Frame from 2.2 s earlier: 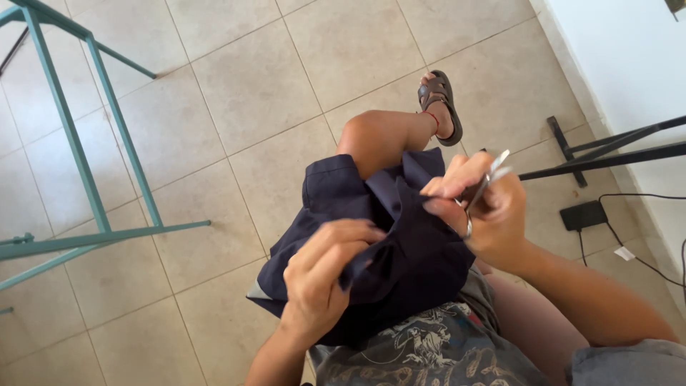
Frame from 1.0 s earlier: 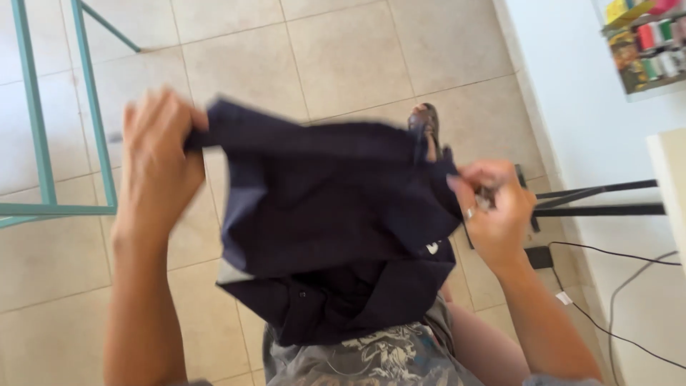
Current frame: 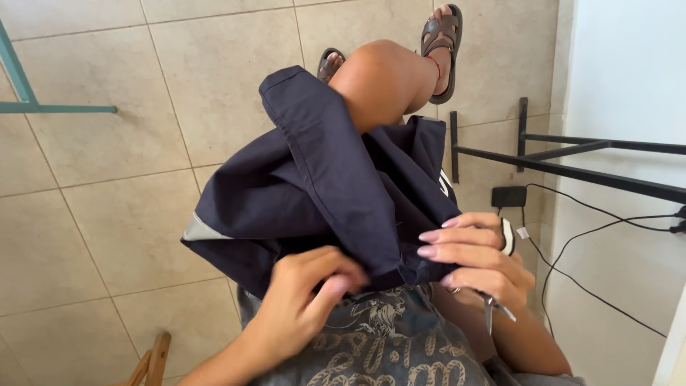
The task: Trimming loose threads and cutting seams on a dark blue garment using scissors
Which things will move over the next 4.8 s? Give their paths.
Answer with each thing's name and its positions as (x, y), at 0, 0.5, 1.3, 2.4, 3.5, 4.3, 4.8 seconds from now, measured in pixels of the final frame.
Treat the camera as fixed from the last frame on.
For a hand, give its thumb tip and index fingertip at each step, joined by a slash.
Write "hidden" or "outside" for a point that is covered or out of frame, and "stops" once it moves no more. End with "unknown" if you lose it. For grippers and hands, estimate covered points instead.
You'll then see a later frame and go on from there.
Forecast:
dark blue garment: (327, 193) (334, 199) (370, 255) (338, 205) (324, 218) (324, 242) (332, 242)
small metal scissors: (493, 292) (497, 290) hidden (551, 117) (446, 305) (431, 336) (442, 349)
left hand: (349, 273)/(363, 288) (368, 228)/(302, 253) unknown
right hand: (453, 284)/(445, 281) (463, 280)/(463, 283) (685, 217)/outside (505, 148)/outside (487, 364)/(436, 329) outside/(417, 358) outside/(430, 374)

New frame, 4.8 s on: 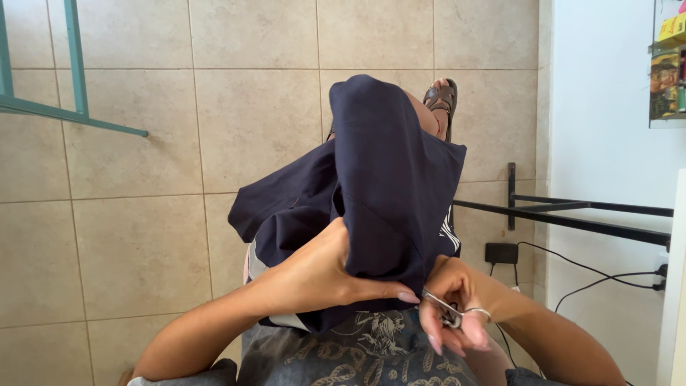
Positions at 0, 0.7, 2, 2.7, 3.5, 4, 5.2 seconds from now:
dark blue garment: (362, 204) (371, 201) (382, 215) (349, 176) (365, 165) (379, 155) (384, 162)
small metal scissors: (447, 310) (449, 313) (530, 195) (409, 186) (487, 103) (489, 149) (434, 179)
left hand: (414, 302)/(409, 249) (415, 288)/(386, 276) (393, 314)/(372, 286) (370, 182)/(362, 154) (377, 162)/(366, 168) (402, 160)/(387, 165) (389, 170)/(377, 168)
right hand: (478, 333)/(435, 344) (477, 355)/(423, 347) (470, 251)/(485, 160) (389, 188)/(388, 174) (468, 91)/(481, 86) (451, 140)/(487, 117) (414, 180)/(411, 171)

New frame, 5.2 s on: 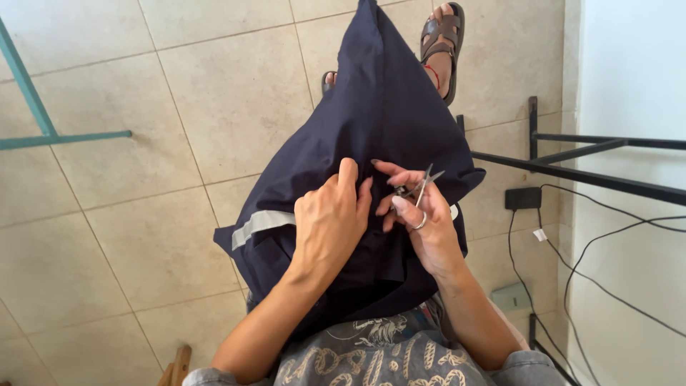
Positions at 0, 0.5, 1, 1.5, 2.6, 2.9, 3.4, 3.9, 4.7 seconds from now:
small metal scissors: (421, 193) (403, 212) (394, 215) (375, 207) (372, 209) (372, 209) (413, 198) (399, 206) (377, 219)
left hand: (369, 182)/(353, 183) (368, 175)/(355, 178) (359, 176)/(348, 179) (352, 175)/(350, 180) (351, 181)/(351, 181) (352, 180)/(352, 181) (366, 184)/(360, 190) (352, 186)/(358, 193) (358, 194)/(360, 195)
right hand: (396, 200)/(394, 184) (371, 219)/(382, 175) (366, 221)/(376, 177) (356, 232)/(354, 215) (364, 231)/(351, 225) (366, 225)/(351, 224) (384, 188)/(393, 171) (368, 196)/(376, 173) (362, 249)/(364, 236)

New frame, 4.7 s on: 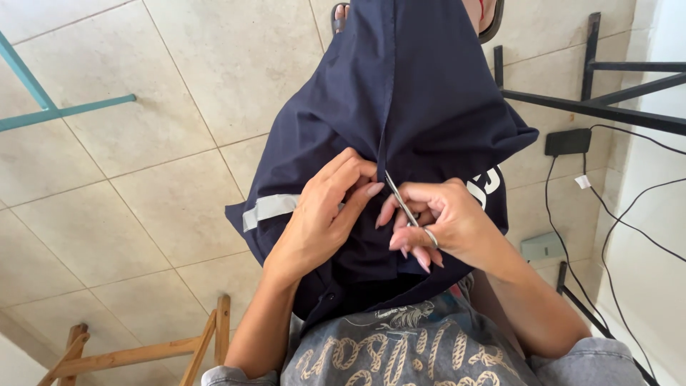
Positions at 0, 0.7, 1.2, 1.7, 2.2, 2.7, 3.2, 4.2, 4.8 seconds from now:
dark blue garment: (384, 155) (378, 156) (365, 154) (366, 166) (371, 173) (369, 172) (366, 167) (360, 169) (366, 177)
small metal scissors: (403, 207) (415, 196) (426, 184) (393, 216) (403, 212) (405, 203) (415, 213) (423, 243) (451, 190)
left hand: (380, 182)/(382, 183) (399, 189)/(386, 182) (388, 169)/(381, 183) (369, 212)/(364, 229) (379, 209)/(379, 221) (384, 177)/(388, 184) (388, 184)/(399, 193) (386, 197)/(400, 199) (406, 200)/(410, 204)
right hand: (386, 244)/(388, 226) (401, 225)/(400, 218) (407, 204)/(412, 203) (375, 251)/(376, 234) (381, 240)/(384, 225) (387, 234)/(386, 213) (384, 224)/(412, 212) (382, 267)/(397, 236) (438, 168)/(436, 170)

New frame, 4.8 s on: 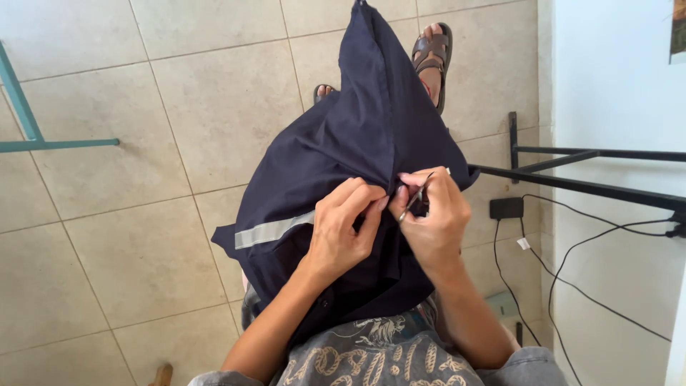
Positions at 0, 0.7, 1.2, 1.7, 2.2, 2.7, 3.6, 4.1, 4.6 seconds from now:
dark blue garment: (354, 182) (363, 205) (370, 320) outside (339, 355) (347, 307) (327, 359) (364, 143) (355, 230)
small metal scissors: (416, 195) (467, 189) (479, 205) outside outside outside (564, 274) outside (482, 264)
left hand: (385, 197)/(387, 201) (374, 54)/(401, 42) (415, 236)/(459, 238) outside outside (396, 385)/outside outside unknown
right hand: (406, 180)/(405, 180) (429, 163)/(440, 144) (416, 227)/(409, 189) (432, 363)/outside outside outside (501, 288)/(513, 230) outside (460, 253)/(459, 241)

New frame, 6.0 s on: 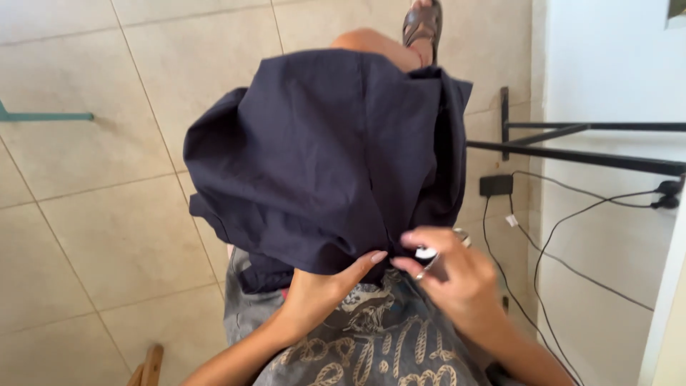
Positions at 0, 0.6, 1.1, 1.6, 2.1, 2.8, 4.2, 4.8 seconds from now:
small metal scissors: (431, 263) (410, 291) (411, 283) (415, 272) (423, 282) (419, 274) (465, 273) (451, 235)
left hand: (382, 255)/(373, 232) (379, 283)/(386, 264) (376, 297)/(386, 274) (376, 299)/(391, 274) (387, 286)/(390, 283) (393, 293)/(402, 278) (385, 302)/(391, 287) (391, 286)/(378, 267)
right hand: (393, 266)/(413, 240) (398, 323)/(416, 289) (384, 313)/(417, 283) (388, 290)/(422, 277) (402, 328)/(417, 297) (391, 310)/(434, 287) (443, 307)/(440, 280) (420, 236)/(427, 243)

